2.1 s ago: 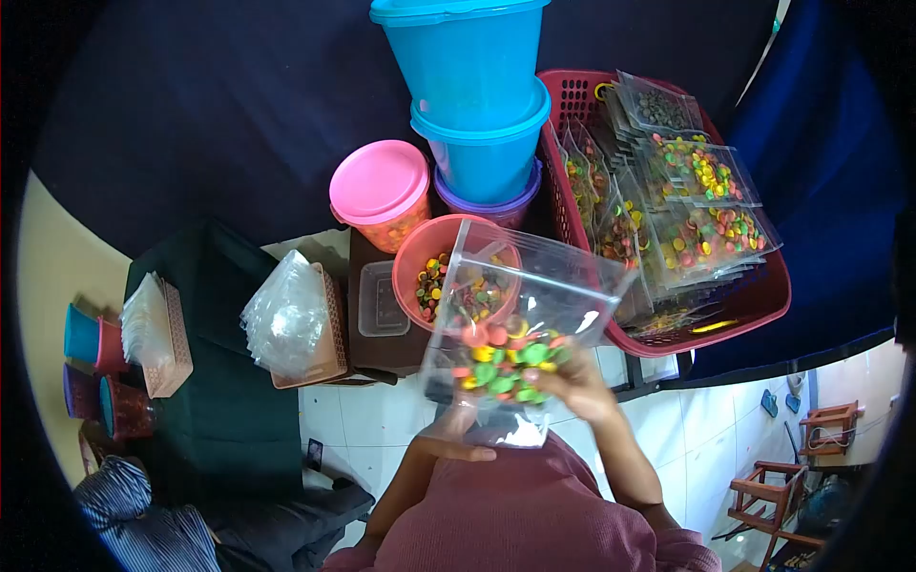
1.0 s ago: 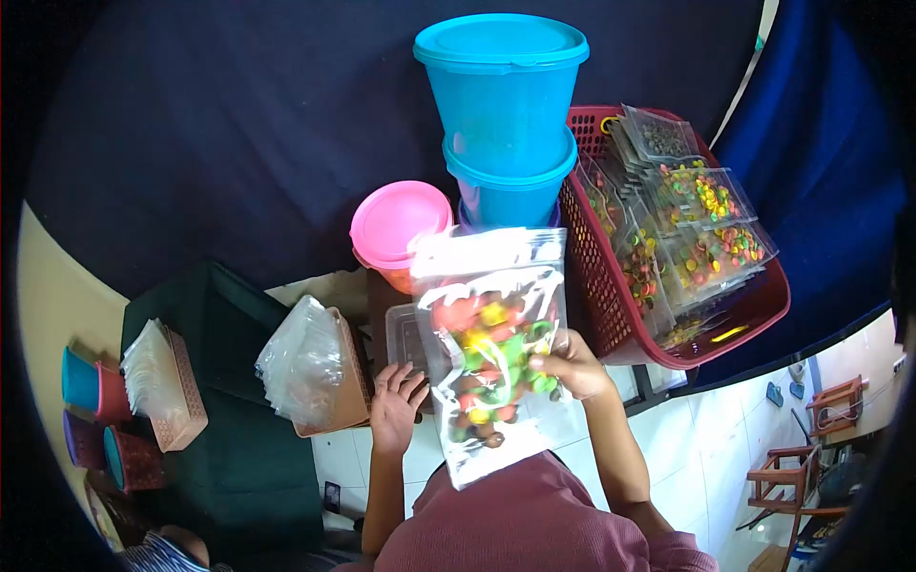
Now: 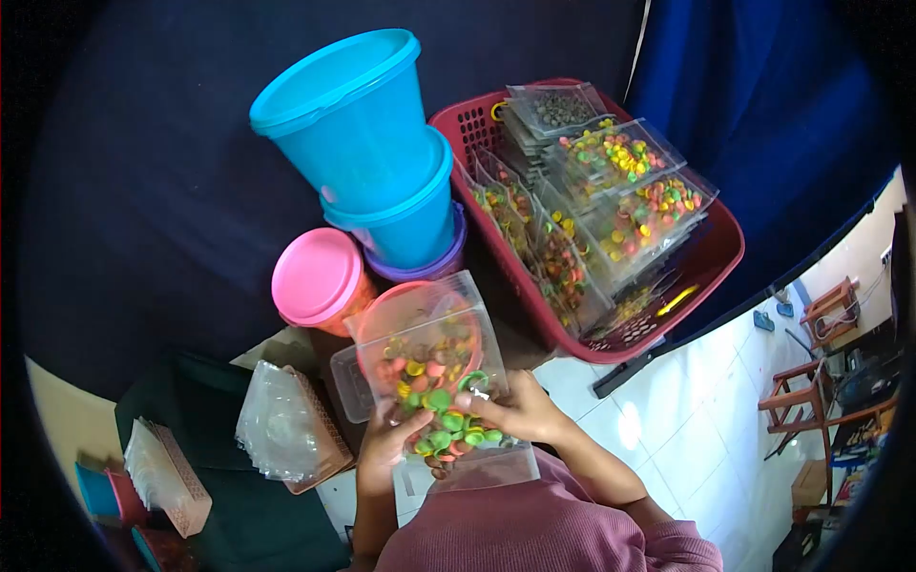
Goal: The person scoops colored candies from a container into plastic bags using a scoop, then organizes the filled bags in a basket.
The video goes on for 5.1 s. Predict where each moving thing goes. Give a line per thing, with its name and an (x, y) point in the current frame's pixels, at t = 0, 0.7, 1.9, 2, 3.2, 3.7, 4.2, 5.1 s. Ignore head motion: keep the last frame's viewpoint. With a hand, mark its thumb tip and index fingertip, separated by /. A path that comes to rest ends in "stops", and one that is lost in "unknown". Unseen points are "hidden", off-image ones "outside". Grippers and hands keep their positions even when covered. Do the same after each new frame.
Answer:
clear zip bag of colored candies: (441, 386) (608, 227) (567, 276) (569, 280) (553, 280) (555, 282) hidden hidden
left hand: (423, 413)/(417, 392) (584, 343)/(562, 308) (593, 341)/(579, 310) (592, 339)/(578, 311) (545, 393)/(520, 358) (432, 491)/(399, 472) (370, 527)/(341, 508) (272, 472)/(266, 462)
right hand: (463, 406)/(464, 391) (635, 233)/(612, 204) (544, 268)/(537, 263) (547, 270)/(541, 264) (559, 289)/(559, 279) (521, 255)/(523, 238) (372, 520)/(365, 532) (270, 460)/(269, 472)

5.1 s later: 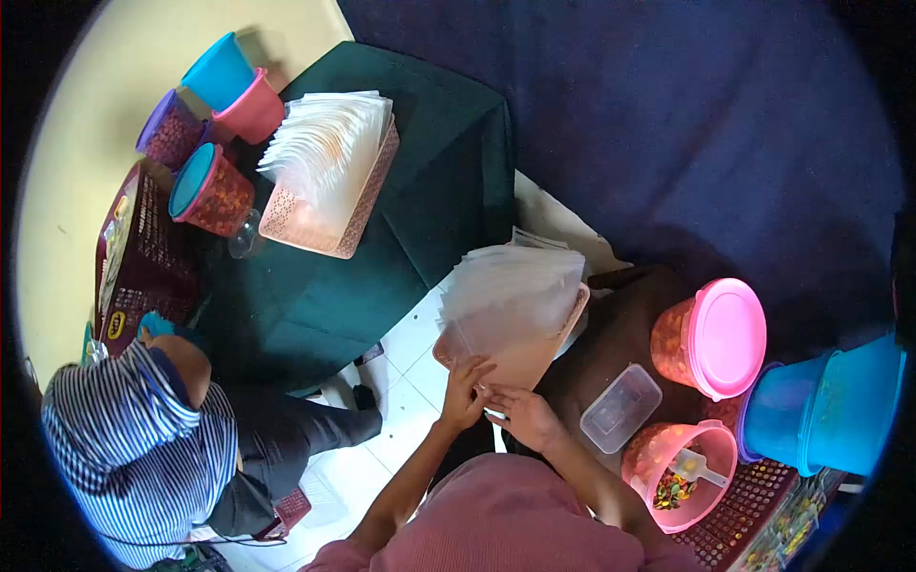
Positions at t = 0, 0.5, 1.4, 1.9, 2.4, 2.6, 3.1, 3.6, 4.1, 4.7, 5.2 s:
clear plastic zip bag: hidden hidden (500, 327) (497, 336) (509, 371) (560, 410) (626, 441) (630, 453) (592, 461) (550, 463) (568, 484)
left hand: (485, 383)/(492, 365) (446, 337)/(444, 317) (461, 333)/(455, 331) (468, 343)/(478, 329) (497, 408)/(519, 348) (536, 432)/(552, 374) (610, 468)/(612, 419) (627, 493)/(628, 435) (569, 471)/(584, 442) (523, 483)/(535, 459) (523, 514)/(548, 512)
right hand: (512, 389)/(492, 391) (518, 350)/(512, 350) (449, 359)/(473, 354) (471, 361)/(480, 360) (498, 367)/(503, 395) (539, 394)/(533, 418) (623, 444)/(598, 463) (635, 451)/(607, 465) (597, 458)/(580, 481) (523, 493)/(534, 492) (540, 505)/(560, 479)

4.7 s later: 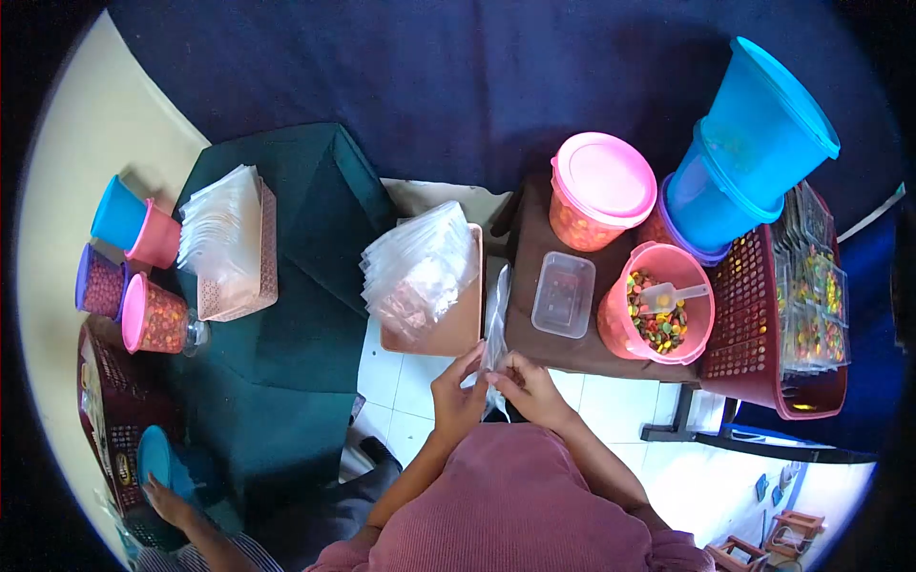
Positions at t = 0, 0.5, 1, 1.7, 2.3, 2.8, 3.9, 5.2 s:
clear plastic zip bag: (495, 340) (528, 351) (588, 350) (643, 326) (631, 310) (608, 300) (612, 336) (627, 345)
small translucent plastic scoop: (667, 296) (667, 296) (667, 296) (667, 296) (667, 296) (667, 296) (662, 278) (650, 312)
left hand: (487, 373)/(480, 345) (507, 401)/(522, 381) (587, 436)/(601, 343) (646, 371)/(646, 284) (630, 347)/(635, 275) (613, 339)/(604, 267) (614, 365)/(603, 294) (624, 373)/(631, 319)
right hand: (491, 380)/(504, 377) (525, 392)/(524, 358) (608, 370)/(593, 336) (652, 327)/(635, 318) (652, 304)/(638, 283) (666, 293)/(654, 282) (675, 294)/(674, 274) (673, 310)/(669, 305)

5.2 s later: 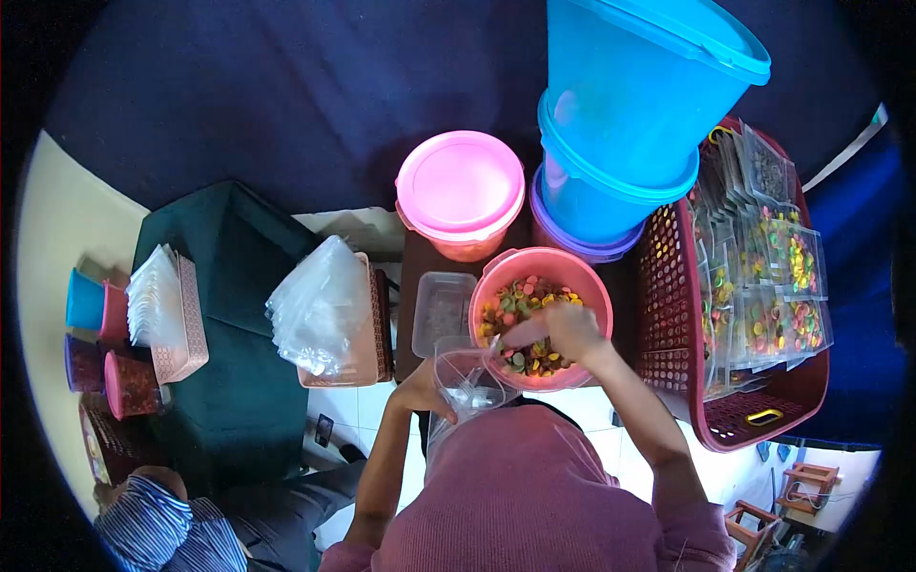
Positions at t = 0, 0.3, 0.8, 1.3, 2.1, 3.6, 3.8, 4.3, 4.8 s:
clear plastic zip bag: (467, 389) (444, 379) (444, 374) (428, 374) (457, 349) (466, 408) (468, 406) (454, 389) (438, 354)
small translucent plastic scoop: (524, 333) (547, 302) (525, 353) (526, 338) (518, 346) (501, 316) (499, 336) (518, 348) (520, 324)
left hand: (455, 424)/(481, 354) (437, 414)/(462, 337) (437, 414)/(454, 333) (440, 426)/(417, 335) (511, 395)/(482, 307) (467, 442)/(466, 367) (468, 444)/(465, 368) (457, 433)/(443, 349) (470, 397)/(448, 312)
right hand: (554, 328)/(550, 321) (564, 310)/(561, 301) (538, 369)/(541, 359) (543, 351)/(540, 349) (532, 353)/(533, 336) (521, 329)/(512, 308) (517, 342)/(514, 329) (542, 350)/(522, 345) (549, 323)/(541, 323)

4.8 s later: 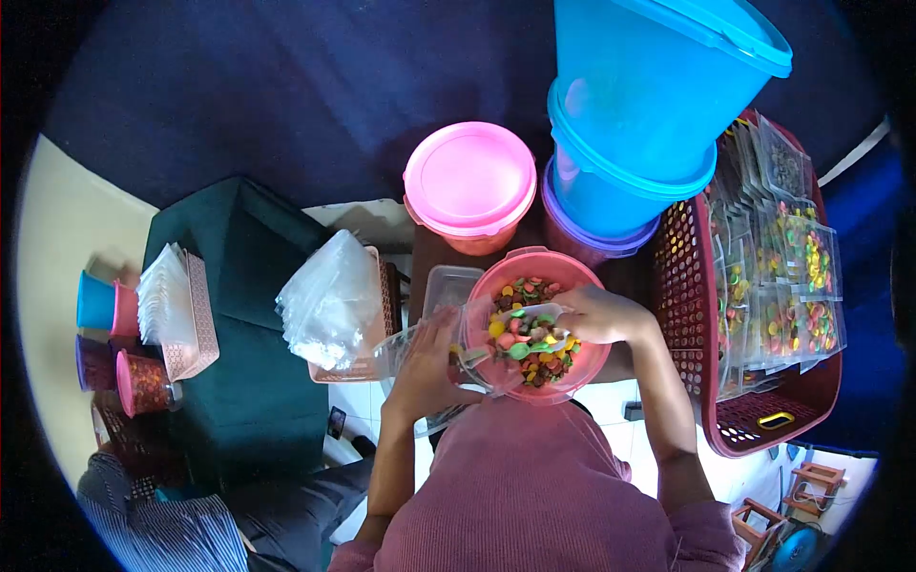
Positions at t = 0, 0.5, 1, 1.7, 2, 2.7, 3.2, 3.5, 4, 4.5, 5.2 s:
clear plastic zip bag: (447, 353) (473, 338) (450, 348) (438, 354) (442, 354) (449, 358) (454, 367) (451, 362) (464, 349) (480, 333) (480, 342)
small translucent plastic scoop: (531, 323) (492, 336) (554, 303) (551, 317) (557, 351) (511, 316) (540, 347) (563, 316) (546, 314) hidden hidden
left hand: (479, 397)/(457, 311) (503, 387)/(455, 292) (469, 396)/(426, 307) (459, 402)/(410, 315) (461, 400)/(414, 313) (465, 409)/(421, 318) (458, 413)/(434, 329) (475, 404)/(447, 321) (495, 394)/(462, 308) (533, 369)/(480, 283) (421, 360)/(412, 342)
right hand: (560, 322)/(553, 322) (535, 347)/(518, 333) (589, 312)/(575, 299) (567, 317)/(568, 318) (566, 354)/(573, 350) (532, 317)/(523, 310) (555, 337)/(552, 331) (590, 307)/(586, 301) (576, 312)/(576, 300) (538, 356)/(542, 340) (557, 355)/(565, 351)

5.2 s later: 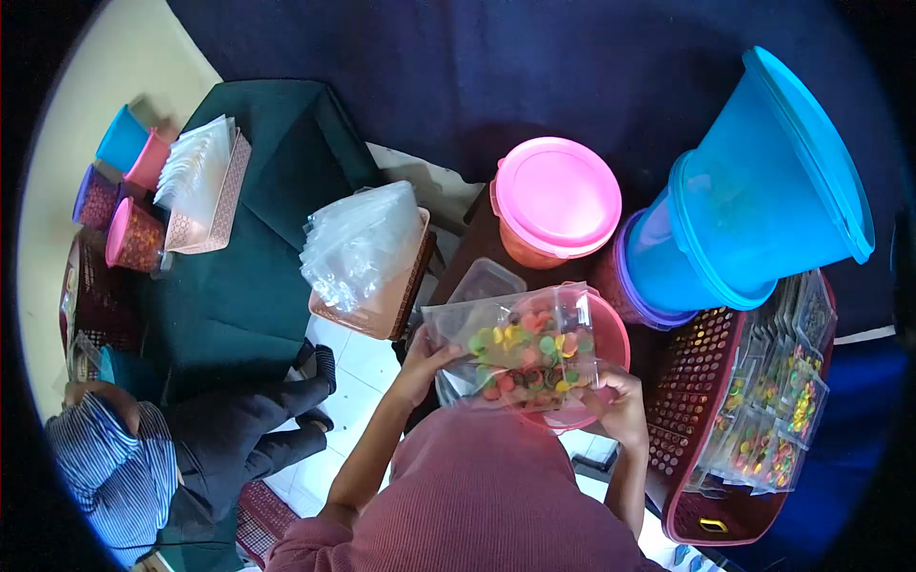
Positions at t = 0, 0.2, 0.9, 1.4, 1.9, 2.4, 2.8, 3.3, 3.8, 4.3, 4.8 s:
clear plastic zip bag: (515, 352) (509, 347) (504, 372) (487, 349) (447, 345) (417, 307) (438, 327) (456, 329) (503, 362) (526, 398) (513, 417)
left hand: (452, 344)/(442, 322) (447, 356)/(467, 322) (443, 366)/(492, 343) (413, 348)/(465, 316) (401, 329)/(428, 311) (361, 302)/(403, 304) (379, 338)/(422, 336) (404, 371)/(454, 314) (458, 411)/(487, 346) (487, 435)/(492, 372) (486, 447)/(501, 395)
right hand: (579, 393)/(590, 392) (571, 405)/(584, 403) (564, 544)/(544, 410) (508, 474)/(593, 314) (506, 359)/(518, 328) (490, 391)/(528, 350) (395, 364)/(433, 349) (505, 407)/(505, 404) (574, 418)/(578, 398) (607, 433)/(610, 414) (596, 444)/(600, 428)

